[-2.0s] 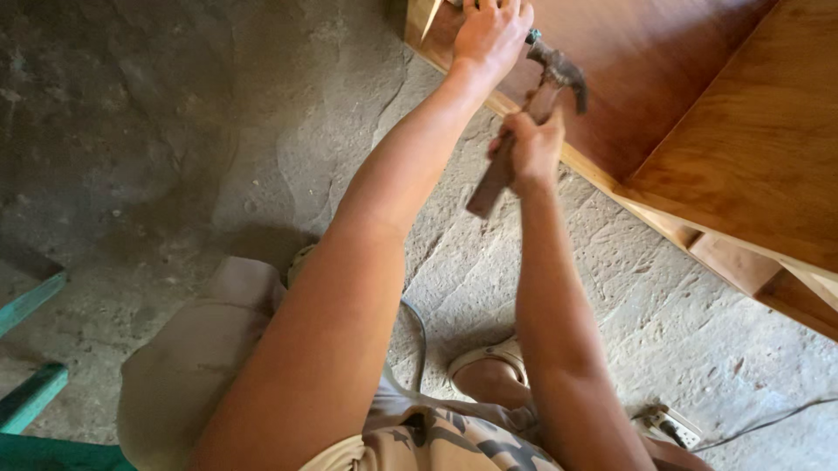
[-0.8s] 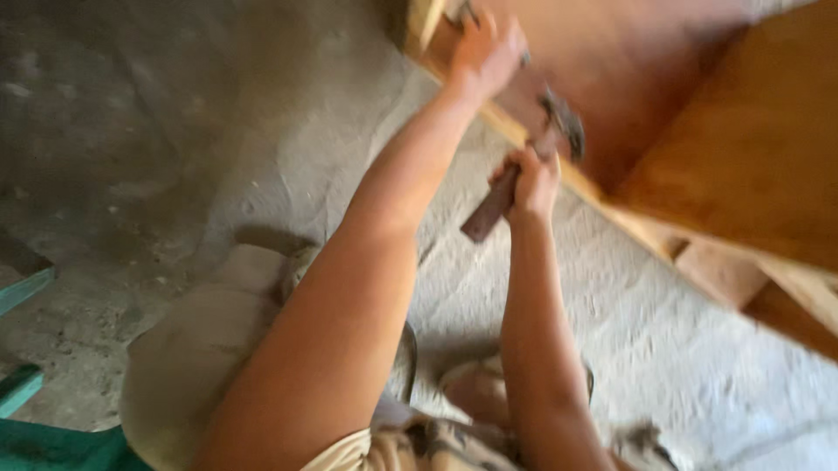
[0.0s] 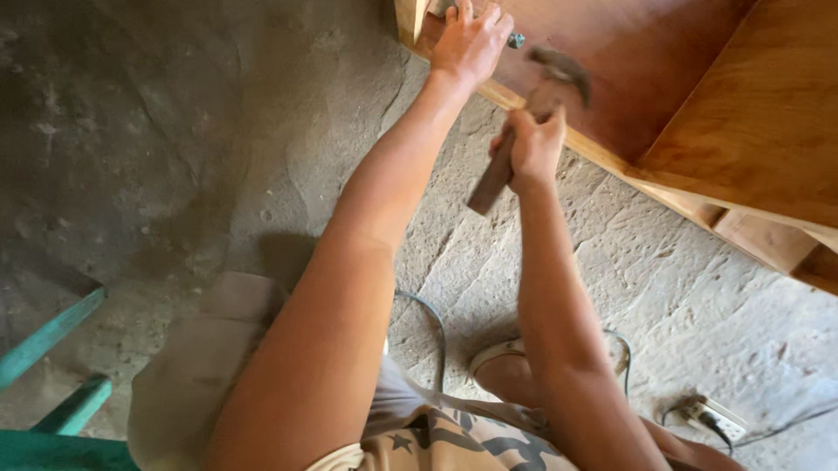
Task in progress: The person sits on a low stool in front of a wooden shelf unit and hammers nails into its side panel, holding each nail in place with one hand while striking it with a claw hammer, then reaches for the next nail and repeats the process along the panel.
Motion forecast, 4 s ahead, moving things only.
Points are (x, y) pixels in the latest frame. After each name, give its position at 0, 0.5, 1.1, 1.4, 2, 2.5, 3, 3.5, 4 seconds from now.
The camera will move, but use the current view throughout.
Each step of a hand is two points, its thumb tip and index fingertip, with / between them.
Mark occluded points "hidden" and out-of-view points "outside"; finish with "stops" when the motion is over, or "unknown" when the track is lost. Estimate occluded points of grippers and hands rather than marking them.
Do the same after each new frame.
claw hammer with wooden handle: (530, 120) (553, 130) (559, 128) (541, 133) (544, 137) (523, 137) (539, 137) stops
green-handled chisel: (487, 26) (507, 42) (477, 37) (478, 36) (480, 41) (478, 42) (481, 42) (479, 32) (481, 48)
left hand: (500, 30)/(507, 15) (535, 43)/(533, 24) (482, 42)/(500, 30) (475, 50)/(499, 27) (472, 48)/(504, 22) (481, 56)/(498, 32) (482, 53)/(499, 30) (477, 47)/(498, 20) (481, 46)/(501, 28)
right hand: (509, 112)/(527, 108) (538, 118)/(547, 114) (541, 117)/(563, 105) (520, 123)/(547, 106) (522, 131)/(549, 111) (498, 134)/(523, 111) (519, 131)/(548, 114) (520, 131)/(540, 112) (522, 137)/(543, 118)

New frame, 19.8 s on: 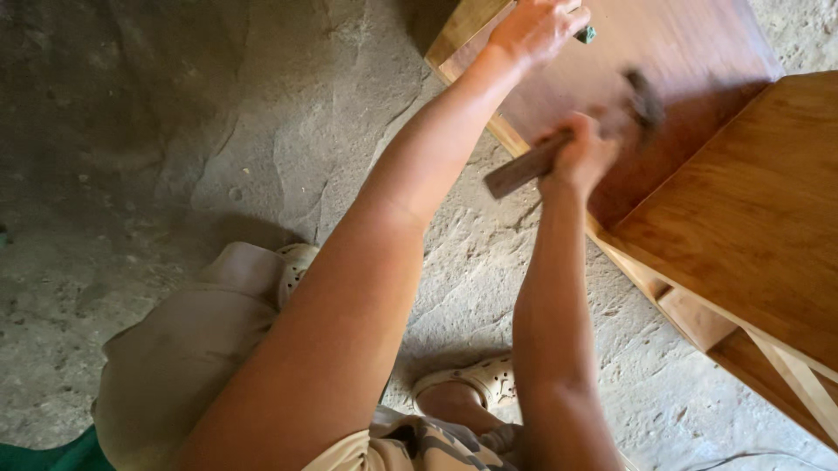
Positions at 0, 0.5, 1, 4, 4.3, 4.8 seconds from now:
claw hammer with wooden handle: (583, 141) (560, 172) (602, 159) (543, 98) (576, 128) (640, 122)
green-handled chisel: hidden (552, 41) (549, 36) outside (496, 17) (539, 11)
right hand: (569, 117)/(584, 106) (548, 162)/(557, 147) (592, 142)/(620, 132) (523, 99)/(558, 68) (552, 120)/(593, 79) (613, 125)/(640, 93)

